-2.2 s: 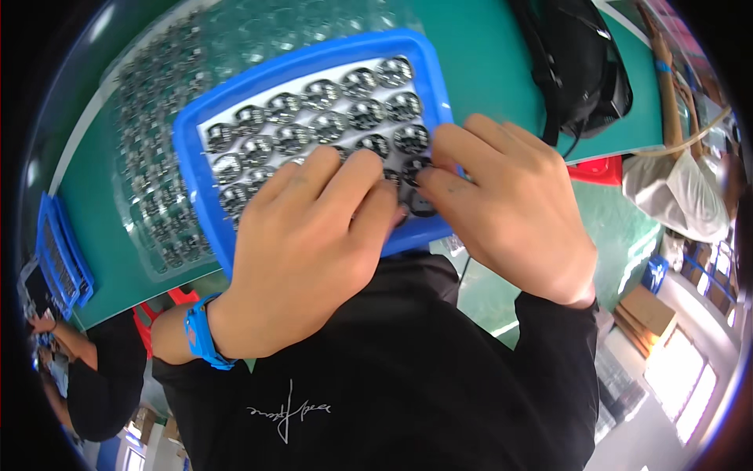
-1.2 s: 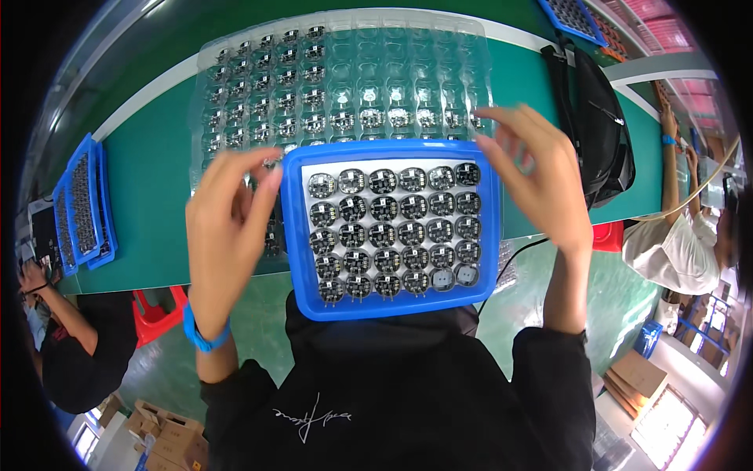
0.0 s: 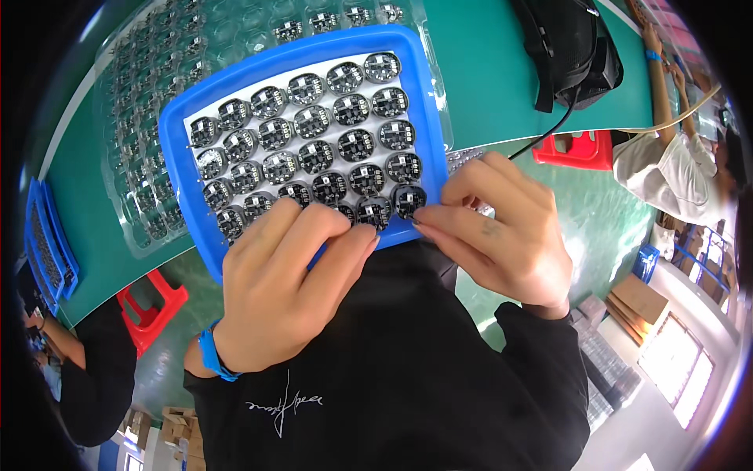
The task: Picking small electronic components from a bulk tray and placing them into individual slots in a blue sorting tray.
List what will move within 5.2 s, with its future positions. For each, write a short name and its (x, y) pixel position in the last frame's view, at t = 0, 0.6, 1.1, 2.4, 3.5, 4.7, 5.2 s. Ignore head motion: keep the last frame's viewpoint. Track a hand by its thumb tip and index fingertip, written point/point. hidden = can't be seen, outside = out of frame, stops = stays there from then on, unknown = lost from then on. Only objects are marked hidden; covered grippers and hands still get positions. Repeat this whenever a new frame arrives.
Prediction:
right hand: (432, 231)/(433, 212) (431, 222)/(429, 206) (428, 221)/(424, 210) outside outside outside/(339, 6) (355, 45)/(356, 37)

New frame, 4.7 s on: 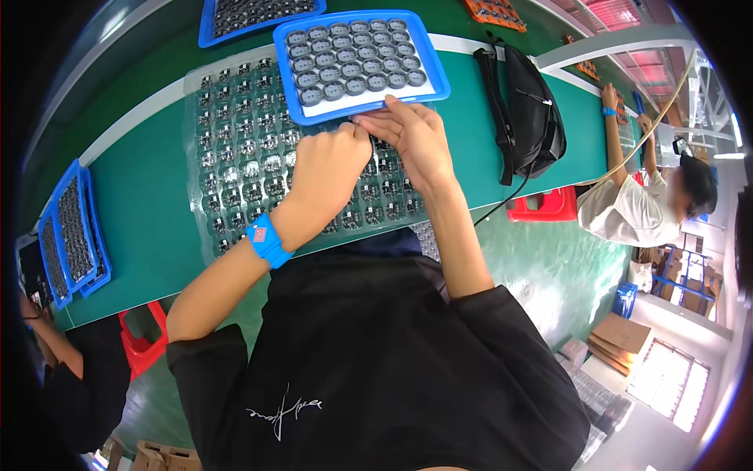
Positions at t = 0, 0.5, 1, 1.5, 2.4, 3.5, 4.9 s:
small round circuit board: hidden (352, 116) (294, 36) (292, 38) (304, 47) stops
small round circuit board: hidden (377, 127) (330, 32) (312, 35) (326, 45) stops
small round circuit board: hidden hidden hidden hidden (415, 125) (315, 41) (323, 56)
left hand: (347, 151)/(350, 141) (343, 127)/(337, 122) (288, 33)/(284, 27) (285, 35)/(282, 29) (394, 131)/(392, 121) (288, 51)/(281, 47) (287, 77)/(272, 66)
right hand: (390, 95)/(374, 105) (384, 138)/(384, 131) (342, 31)/(341, 24) (322, 29)/(319, 22) (426, 134)/(427, 125) (319, 43)/(316, 40) (433, 69)/(434, 52)

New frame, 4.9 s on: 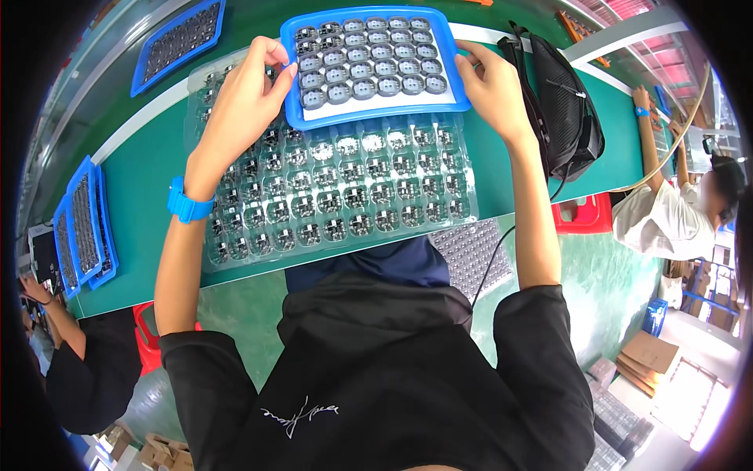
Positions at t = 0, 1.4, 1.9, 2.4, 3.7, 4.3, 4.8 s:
small round circuit board: hidden hidden hidden (394, 143) (333, 74) (335, 80) (335, 80)
left hand: (293, 69)/(278, 59) (298, 61)/(295, 58) (304, 66)/(303, 58) (366, 163)/(363, 152) (312, 84)/(304, 75) (407, 165)/(417, 148) (327, 97)/(316, 88)
right hand: (455, 59)/(455, 41) (342, 56)/(340, 49) (341, 55)/(339, 51) (408, 152)/(409, 140) (344, 71)/(347, 67) (453, 151)/(451, 135) (377, 94)/(378, 85)

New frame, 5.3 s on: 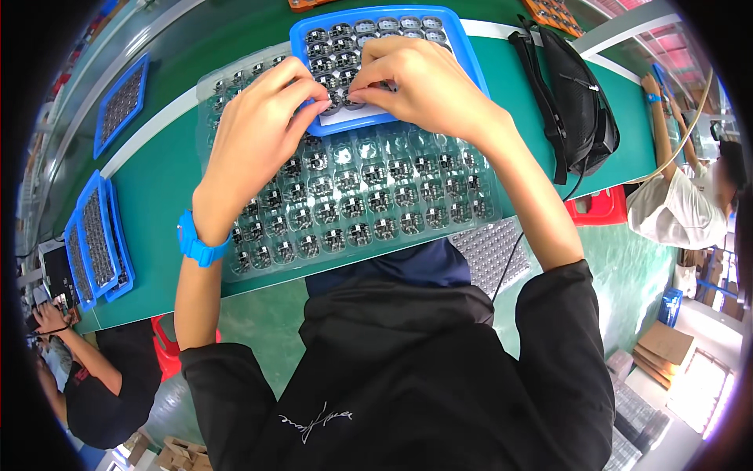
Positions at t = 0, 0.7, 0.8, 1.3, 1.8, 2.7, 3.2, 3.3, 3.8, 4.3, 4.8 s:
blue tray of gray round housings: (386, 67) (386, 67) (386, 67) (386, 67) (386, 67) (386, 67) (397, 84) (401, 86) (412, 90) stops
small round circuit board: (331, 102) (332, 104) (332, 105) (333, 103) (330, 104) (351, 129) stops
small round circuit board: (352, 98) (351, 99) (351, 100) (352, 99) (352, 98) (377, 123) stops
left hand: (320, 106)/(317, 94) (324, 106)/(323, 95) (324, 107)/(323, 96) (325, 106)/(325, 93) (328, 107)/(323, 96) (285, 73)/(279, 63) (319, 101)/(301, 73) (311, 113)/(298, 85) (347, 198)/(341, 186) (375, 39)/(371, 33) (376, 44)/(370, 36)
right hand: (360, 94)/(358, 85) (360, 95)/(354, 90) (358, 96)/(354, 90) (362, 93)/(362, 85) (362, 94)/(361, 85) (400, 56)/(404, 44) (482, 75)/(489, 59) (488, 79)/(495, 65) (382, 186)/(383, 176) (411, 40)/(407, 35) (417, 41)/(412, 31)

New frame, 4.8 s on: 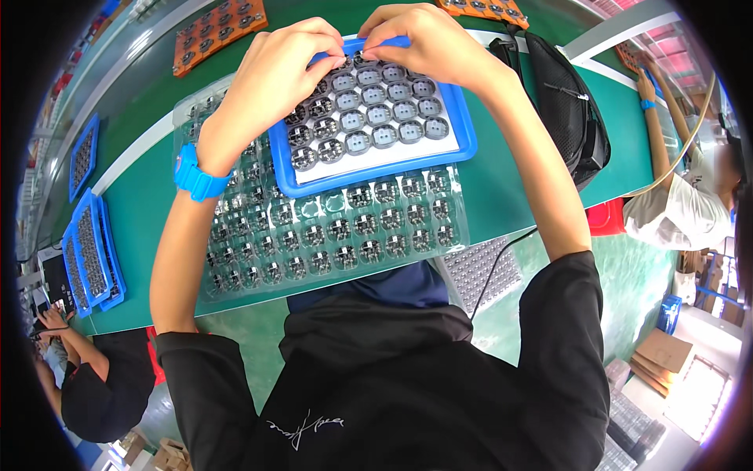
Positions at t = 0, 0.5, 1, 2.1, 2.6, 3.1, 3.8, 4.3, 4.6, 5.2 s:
small round circuit board: hidden hidden hidden hidden hidden hidden (441, 182) (369, 99) stops
left hand: (338, 60)/(333, 52) (337, 62)/(333, 54) (349, 85)/(337, 77) (339, 81)/(332, 71) (333, 83)/(330, 71) (378, 159)/(379, 132) (407, 199)/(402, 197) (336, 108)/(329, 98) (338, 108)/(329, 100) (342, 106)/(337, 99)
right hand: (380, 54)/(374, 43) (378, 56)/(373, 46) (380, 68)/(382, 57) (375, 78)/(373, 69) (376, 78)/(377, 71) (414, 128)/(411, 109) (462, 184)/(458, 174) (385, 94)/(378, 87) (383, 93)/(387, 88) (379, 96)/(386, 94)

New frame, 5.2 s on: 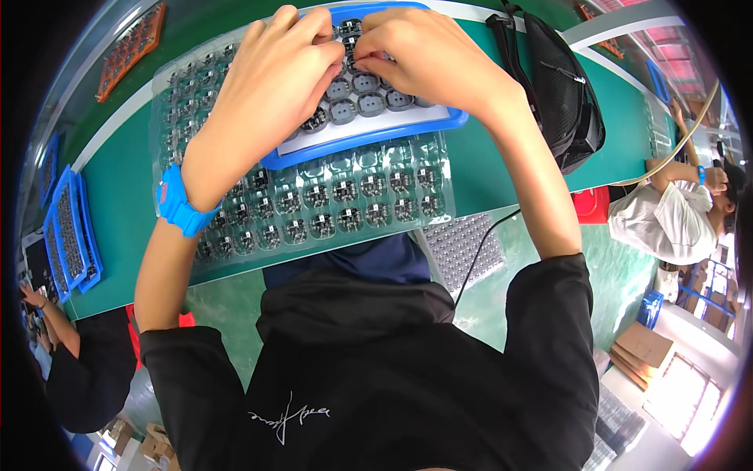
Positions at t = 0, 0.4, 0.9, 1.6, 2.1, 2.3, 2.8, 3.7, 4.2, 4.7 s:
small round circuit board: hidden (315, 195) (325, 195) (340, 88) stops
small round circuit board: hidden (343, 191) (345, 191) (365, 82) stops
small round circuit board: hidden hidden hidden hidden hidden hidden hidden (302, 185) (345, 110) (346, 112)
small round circuit board: hidden hidden hidden (373, 184) (373, 184) (373, 184) (373, 184) (377, 146) (370, 104) (369, 107)
left hand: (331, 69)/(327, 61) (307, 222)/(305, 199) (319, 212)/(311, 201) (335, 93)/(326, 86) (334, 90)/(331, 80) (336, 92)/(331, 85) (339, 93)/(334, 85) (286, 198)/(283, 190) (333, 115)/(329, 107) (337, 118)/(335, 109)
right hand: (371, 60)/(378, 59) (375, 210)/(374, 188) (361, 203)/(364, 194) (386, 78)/(381, 70) (380, 78)/(379, 71) (383, 76)/(381, 70) (382, 79)/(382, 76) (401, 155)/(395, 144) (394, 105)/(383, 94) (384, 108)/(383, 101)

